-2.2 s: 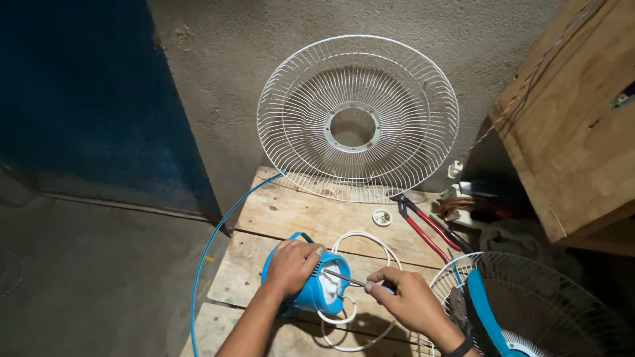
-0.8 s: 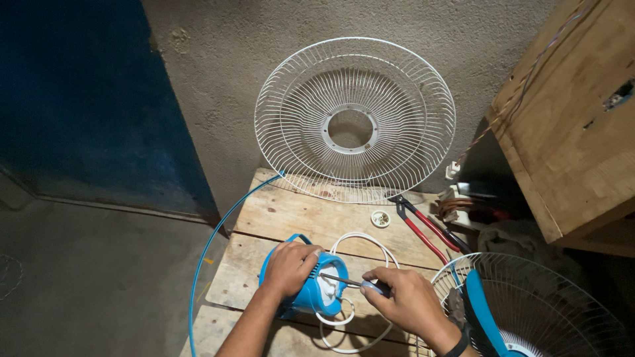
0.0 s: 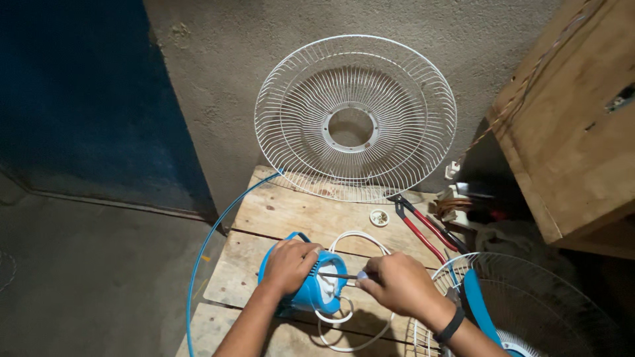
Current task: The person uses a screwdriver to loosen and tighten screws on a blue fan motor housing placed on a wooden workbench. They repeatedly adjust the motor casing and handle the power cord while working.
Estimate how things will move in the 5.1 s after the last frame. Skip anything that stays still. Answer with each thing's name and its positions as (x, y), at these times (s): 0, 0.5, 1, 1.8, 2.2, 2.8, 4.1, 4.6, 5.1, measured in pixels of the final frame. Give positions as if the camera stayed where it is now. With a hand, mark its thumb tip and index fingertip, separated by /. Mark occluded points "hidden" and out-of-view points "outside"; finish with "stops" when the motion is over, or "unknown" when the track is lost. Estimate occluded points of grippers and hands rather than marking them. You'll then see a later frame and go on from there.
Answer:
blue fan motor housing: (305, 276) (303, 276) (327, 281) (314, 275) (306, 273) (308, 275) (318, 267) (319, 274) (318, 275)
screwdriver with translucent blue handle: (357, 277) (364, 293) (454, 298) (489, 280) (452, 289) (461, 304) (392, 275) (381, 273) (368, 271)
left hand: (316, 253)/(319, 250) (316, 252)/(319, 250) (360, 263)/(351, 263) (335, 257)/(334, 253) (315, 249)/(322, 248) (322, 246)/(325, 249) (316, 218)/(307, 232) (321, 228)/(315, 241) (318, 235)/(312, 240)
right hand: (359, 283)/(371, 279) (358, 289)/(371, 286) (409, 297)/(399, 284) (369, 259)/(374, 250) (365, 285)/(364, 276) (379, 300)/(378, 291) (371, 278)/(376, 275) (360, 283)/(372, 276) (355, 275)/(356, 257)

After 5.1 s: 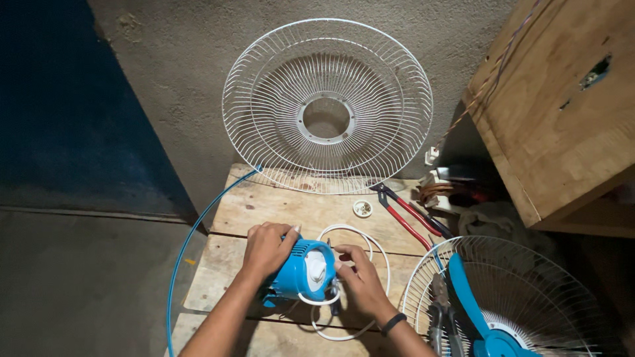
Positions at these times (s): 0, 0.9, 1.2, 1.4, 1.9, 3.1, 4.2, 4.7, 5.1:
blue fan motor housing: (300, 270) (294, 276) (294, 270) (296, 256) (293, 256) (274, 266) (265, 273) stops
left hand: (297, 230)/(292, 235) (275, 243)/(264, 233) (273, 242)/(266, 238) (273, 234)/(268, 228) (267, 233)/(259, 229) (251, 240)/(238, 231) (267, 215)/(247, 180) (262, 333)/(200, 63) (381, 328)/(297, 61)
right hand: (336, 267)/(337, 249) (300, 316)/(326, 257) (305, 322)/(321, 258) (313, 306)/(322, 247) (304, 311)/(307, 250) (294, 308)/(287, 265) (368, 245)/(376, 227) outside outside

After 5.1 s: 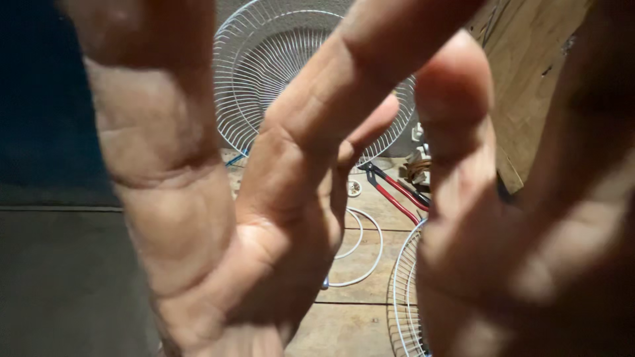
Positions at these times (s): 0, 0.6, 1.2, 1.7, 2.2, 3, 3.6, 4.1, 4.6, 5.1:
blue fan motor housing: (238, 252) (238, 252) (257, 247) (271, 235) (267, 214) (258, 218) (268, 224) (275, 229) stops
screwdriver with translucent blue handle: (325, 281) (325, 281) (315, 248) (333, 235) (338, 229) (291, 245) (302, 259) (320, 275) (316, 275) (314, 269)
left hand: (316, 252)/(243, 23) (355, 300)/(306, 116) (272, 261)/(273, 227) (302, 237)/(295, 215) (281, 195)/(276, 182) (269, 205)/(265, 191) (290, 218)/(282, 200) (297, 228)/(289, 212) (280, 214)/(286, 210) (280, 216)/(285, 210)
right hand: outside (480, 230)/(560, 74) (311, 262)/(324, 246) (342, 241)/(337, 249) (332, 242)/(328, 235) (294, 258)/(293, 243) (307, 269)/(308, 257) (323, 285)/(322, 272) (321, 283)/(320, 270) (320, 275)/(319, 265)

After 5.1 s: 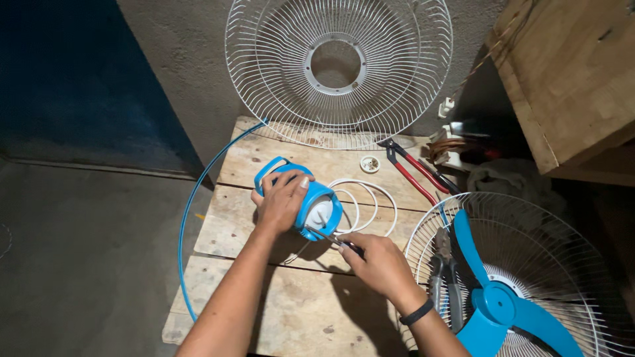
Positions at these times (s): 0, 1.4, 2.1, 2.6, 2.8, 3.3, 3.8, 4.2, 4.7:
right hand: (343, 249)/(343, 239) (345, 252)/(355, 238) (350, 251)/(357, 238) (348, 250)/(352, 244) (351, 252)/(354, 242) (346, 252)/(350, 241) (347, 250)/(352, 240) (345, 251)/(350, 240) (348, 251)/(351, 245)

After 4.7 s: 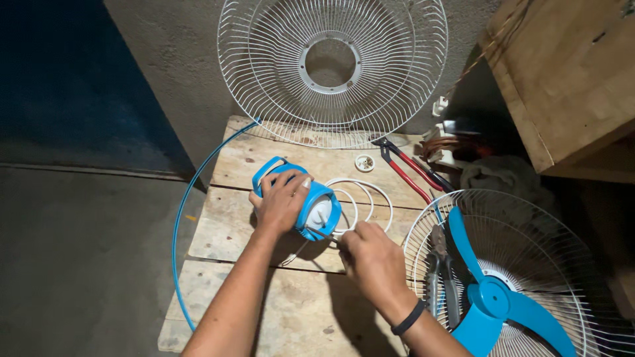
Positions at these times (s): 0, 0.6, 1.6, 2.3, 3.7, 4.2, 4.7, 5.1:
right hand: (344, 252)/(347, 247) (343, 256)/(348, 247) (343, 247)/(354, 250) (343, 251)/(348, 241) (348, 255)/(352, 239) (344, 243)/(347, 238) (340, 253)/(349, 234) (349, 255)/(344, 238)

